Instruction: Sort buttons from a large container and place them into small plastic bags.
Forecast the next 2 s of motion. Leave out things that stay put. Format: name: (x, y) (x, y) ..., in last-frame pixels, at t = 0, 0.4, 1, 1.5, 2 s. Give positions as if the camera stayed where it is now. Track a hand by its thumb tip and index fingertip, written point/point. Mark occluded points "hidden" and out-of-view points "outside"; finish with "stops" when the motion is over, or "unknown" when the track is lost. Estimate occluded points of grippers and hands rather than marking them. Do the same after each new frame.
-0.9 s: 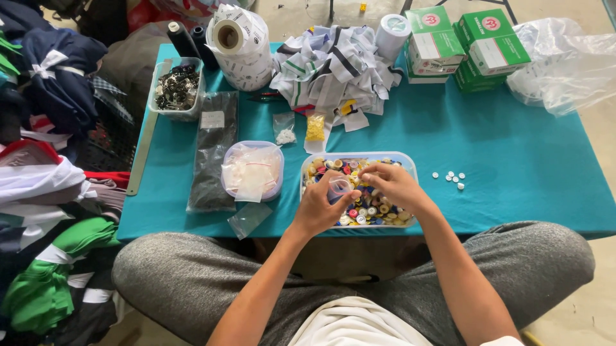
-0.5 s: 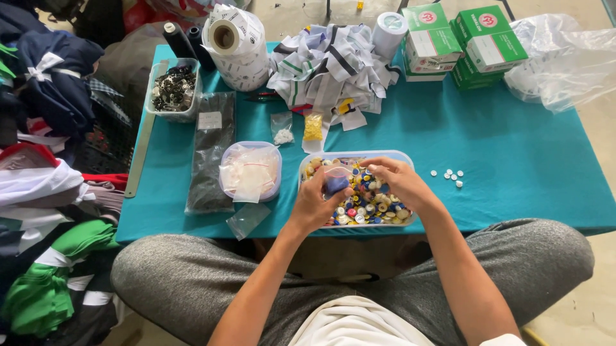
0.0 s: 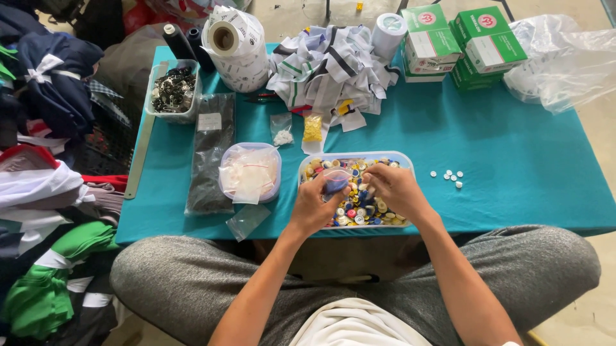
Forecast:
small clear plastic bag of blue buttons: (335, 183) (337, 184) (337, 185) (335, 187) (345, 193)
left hand: (352, 189)/(344, 181) (353, 191)/(345, 184) (355, 191)/(345, 186) (359, 192)/(344, 178) (363, 202)/(352, 191)

